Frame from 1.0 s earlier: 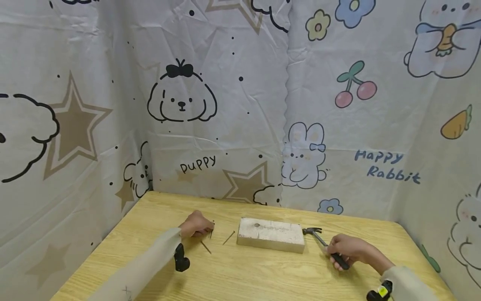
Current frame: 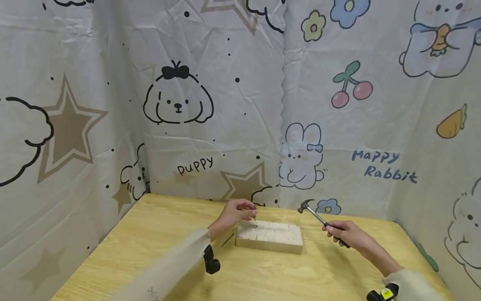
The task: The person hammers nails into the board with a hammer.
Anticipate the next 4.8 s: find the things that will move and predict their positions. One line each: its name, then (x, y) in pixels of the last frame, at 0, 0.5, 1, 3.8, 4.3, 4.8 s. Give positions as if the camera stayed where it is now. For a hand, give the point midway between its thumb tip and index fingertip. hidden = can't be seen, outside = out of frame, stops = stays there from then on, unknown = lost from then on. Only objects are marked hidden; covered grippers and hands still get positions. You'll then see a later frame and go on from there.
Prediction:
claw hammer with black grip: (322, 221) (315, 212) (311, 216) (307, 212) (311, 203) (306, 220)
metal nail: (255, 217) (282, 226) stops
left hand: (255, 209) (282, 218) (285, 219) stops

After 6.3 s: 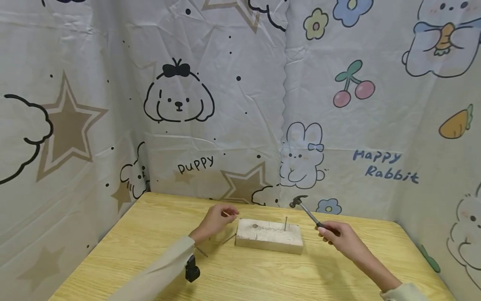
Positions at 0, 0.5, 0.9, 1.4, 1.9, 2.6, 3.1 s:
claw hammer with black grip: (311, 217) (306, 230) (301, 232) (306, 221) (306, 218) (308, 217) (301, 218)
metal nail: (228, 239) (231, 238) (231, 232) (232, 225) (261, 224) (276, 225) (277, 224)
left hand: (238, 214) (231, 236) (228, 236) (235, 210) (263, 214) (277, 217) (279, 217)
right hand: (313, 226) (301, 238) (300, 240) (308, 232) (308, 226) stops

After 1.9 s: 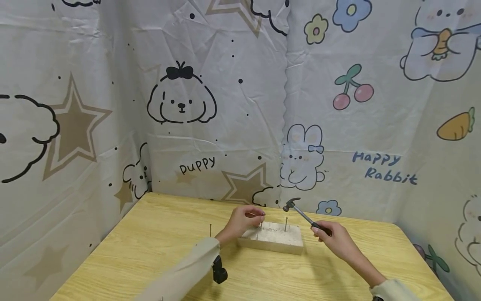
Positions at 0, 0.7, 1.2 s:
metal nail: (262, 224) (276, 225) (278, 225)
left hand: (264, 214) (278, 218) (279, 218)

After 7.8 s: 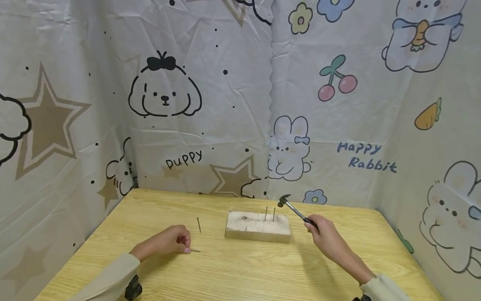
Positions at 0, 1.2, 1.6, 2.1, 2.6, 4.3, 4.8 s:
claw hammer with black grip: (298, 213) (295, 212) (294, 211) (298, 210) (297, 207) (280, 206) (294, 190)
metal nail: (193, 250) (229, 231) (249, 222) (255, 216) stops
left hand: (191, 246) (230, 230) (251, 218) (253, 214) (261, 210) stops
right hand: (303, 223) (299, 221) (298, 220) (302, 219) (301, 217) (286, 215) (297, 206)

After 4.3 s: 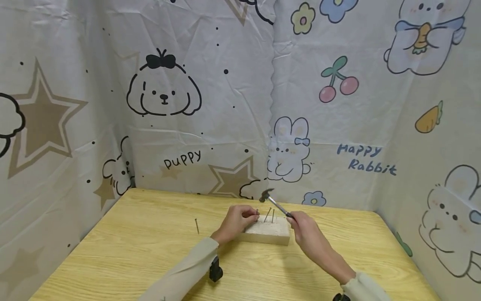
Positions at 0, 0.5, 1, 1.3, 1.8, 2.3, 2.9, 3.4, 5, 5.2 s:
claw hammer with black grip: (280, 207) (295, 192) (319, 203) (330, 210) (324, 210) (317, 208) (304, 206) (300, 207) (290, 200) (284, 213)
metal nail: (268, 215) (268, 215) (268, 215) (268, 213) (265, 207) (262, 201) (268, 213) (266, 217) stops
right hand: (286, 217) (297, 208) (319, 214) (329, 220) (325, 219) (318, 219) (306, 217) (303, 217) (293, 214) (292, 219)

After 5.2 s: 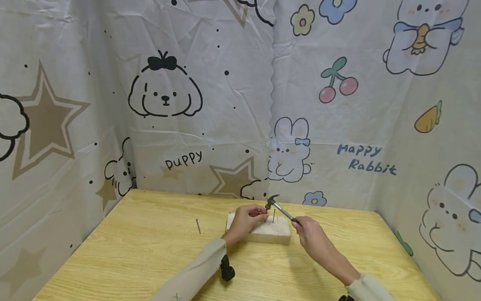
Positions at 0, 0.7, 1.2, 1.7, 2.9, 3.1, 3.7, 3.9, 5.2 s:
claw hammer with black grip: (285, 212) (299, 212) (297, 211) (300, 208) (280, 206) (278, 210) (272, 198) (272, 203) hidden
metal nail: (198, 226) (198, 226) (197, 226) (197, 227) (253, 215) stops
left hand: (267, 213) (267, 212) (224, 202) (198, 223) (254, 208) stops
right hand: (293, 219) (294, 215) (297, 218) (301, 215) (284, 215) (282, 217) (279, 210) (279, 210) unknown

